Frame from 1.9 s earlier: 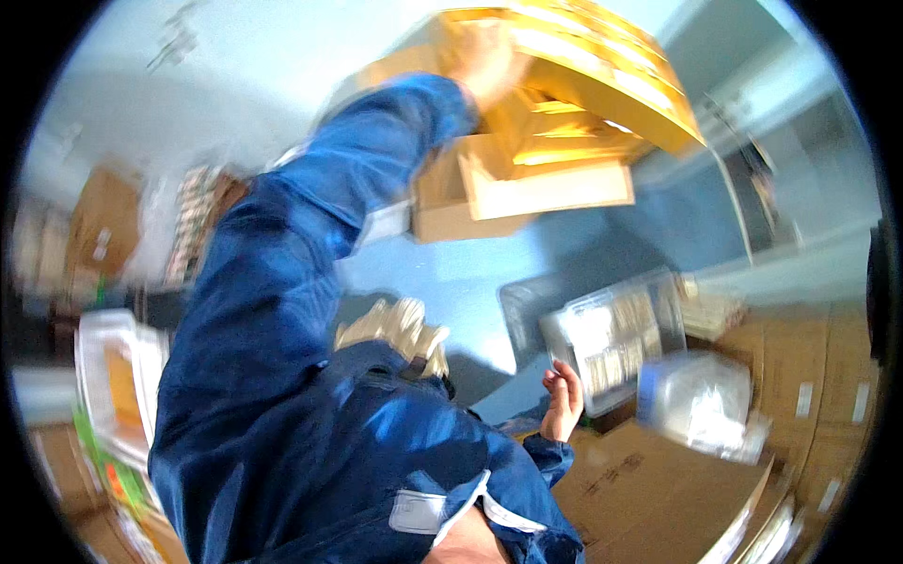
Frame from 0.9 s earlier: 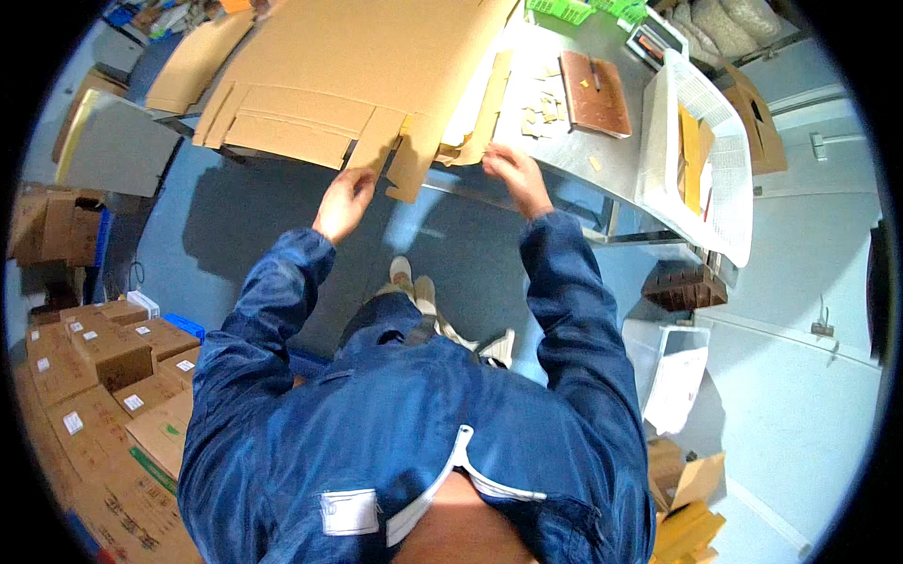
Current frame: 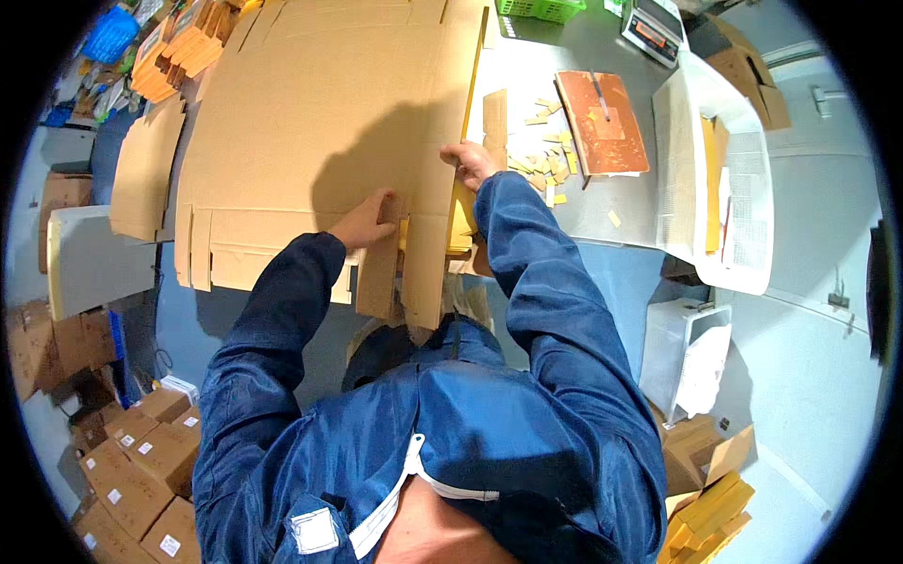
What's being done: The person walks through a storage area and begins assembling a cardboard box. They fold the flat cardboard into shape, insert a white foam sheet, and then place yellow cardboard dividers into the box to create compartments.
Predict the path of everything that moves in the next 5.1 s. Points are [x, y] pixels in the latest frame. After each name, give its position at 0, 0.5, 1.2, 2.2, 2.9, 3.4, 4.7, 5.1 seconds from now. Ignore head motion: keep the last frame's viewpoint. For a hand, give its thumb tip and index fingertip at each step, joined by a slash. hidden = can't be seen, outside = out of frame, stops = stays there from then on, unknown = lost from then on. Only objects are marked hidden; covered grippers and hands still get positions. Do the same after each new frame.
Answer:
flat die-cut cardboard box blank: [332, 148] [347, 129] [347, 104] [352, 113] [357, 177] [347, 177] [318, 174] [328, 177]
left hand: [397, 224]/[395, 198] [436, 145]/[436, 129] [437, 157]/[442, 141] [450, 89]/[455, 84] [373, 101]/[376, 81] [286, 294]/[292, 289] [303, 268]/[317, 256] [320, 275]/[331, 264]
right hand: [447, 145]/[447, 147] [444, 144]/[439, 144] [464, 88]/[464, 85] [460, 97]/[457, 86] [479, 90]/[485, 72] [407, 262]/[399, 258] [307, 256]/[312, 244] [314, 268]/[316, 261]

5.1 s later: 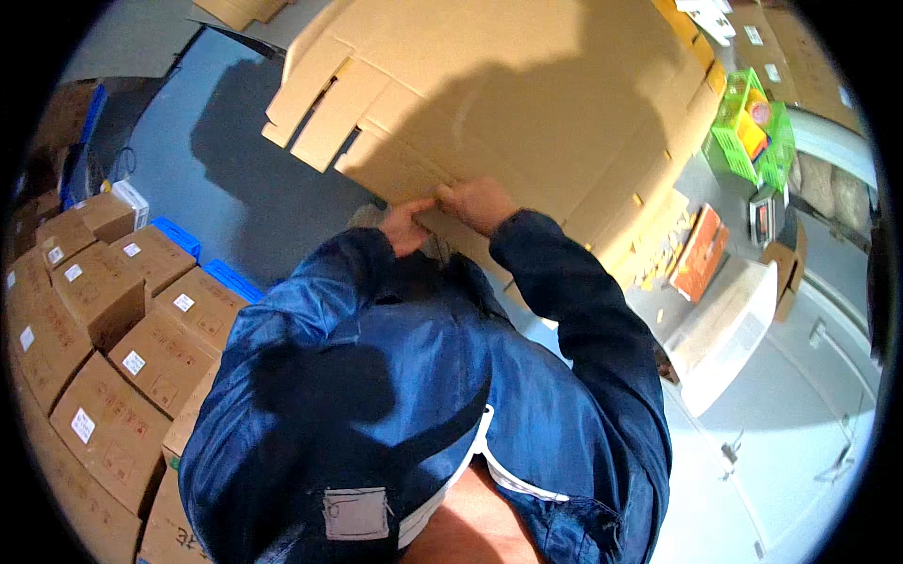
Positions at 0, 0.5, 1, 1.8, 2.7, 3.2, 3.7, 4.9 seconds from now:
flat die-cut cardboard box blank: [501, 120] [510, 95] [504, 79] [506, 57] [505, 53] [513, 58] [503, 67] [523, 79]
left hand: [427, 203]/[439, 196] [383, 229]/[387, 231] [373, 3]/[356, 8] outside outside outside outside [557, 32]/[573, 17]
right hand: [447, 205]/[449, 197] [612, 174]/[610, 176] [596, 110]/[599, 99] [401, 5]/outside outside outside outside [649, 9]/[649, 3]

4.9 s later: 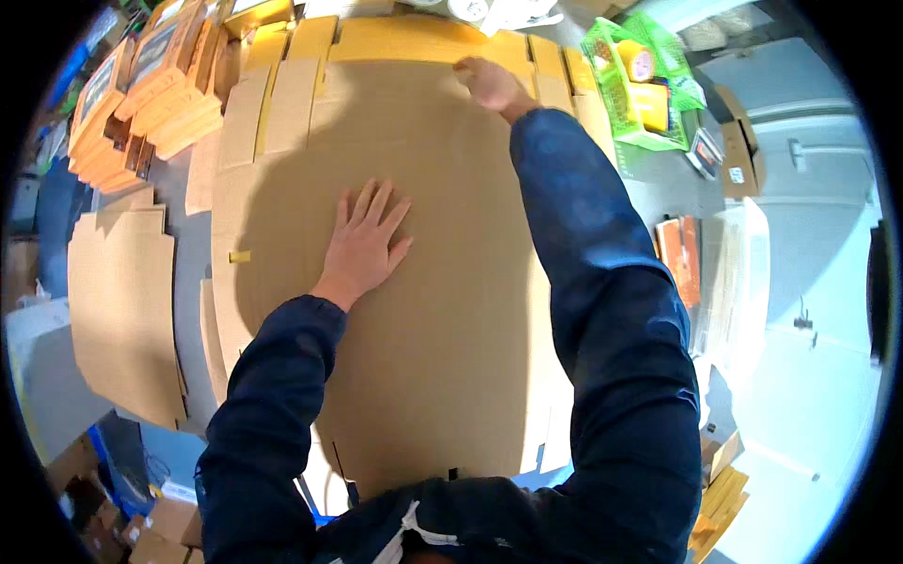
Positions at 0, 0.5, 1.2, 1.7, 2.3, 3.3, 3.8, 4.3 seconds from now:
flat die-cut cardboard box blank: [416, 261] [416, 256] [420, 257] [412, 261] [403, 266] [417, 263] [422, 282] [427, 282]
right hand: [467, 77]/[461, 65] [453, 73]/[440, 63] [452, 98]/[441, 86] [444, 154]/[441, 150] [423, 91]/[438, 62] [460, 108]/[458, 103] [466, 169]/[464, 157] [463, 199]/[455, 155]

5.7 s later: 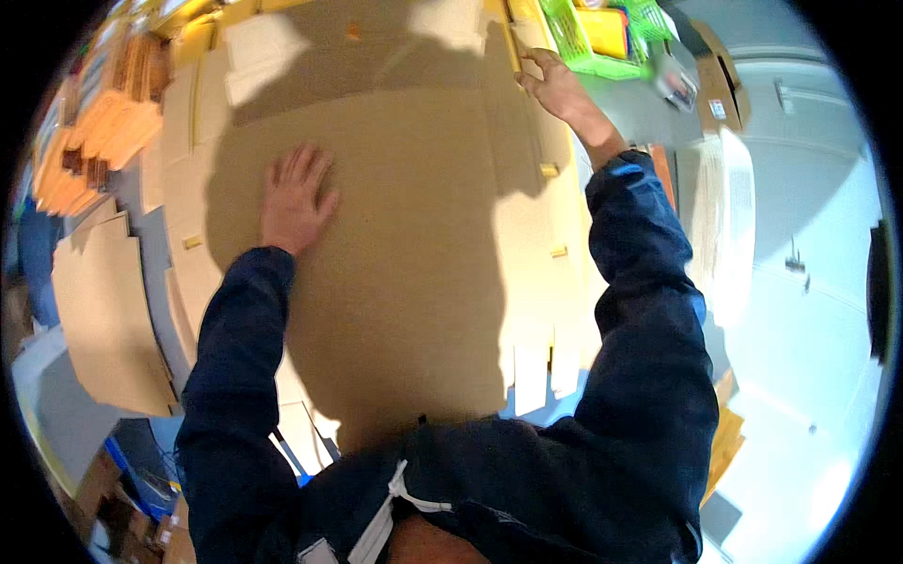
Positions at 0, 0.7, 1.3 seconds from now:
flat die-cut cardboard box blank: [381, 226] [416, 249] [426, 357]
left hand: [329, 190]/[323, 154] [359, 86]/[348, 55] [509, 225]/[501, 198]
right hand: [522, 76]/[530, 56] [566, 218]/[575, 199] [535, 221]/[545, 180]

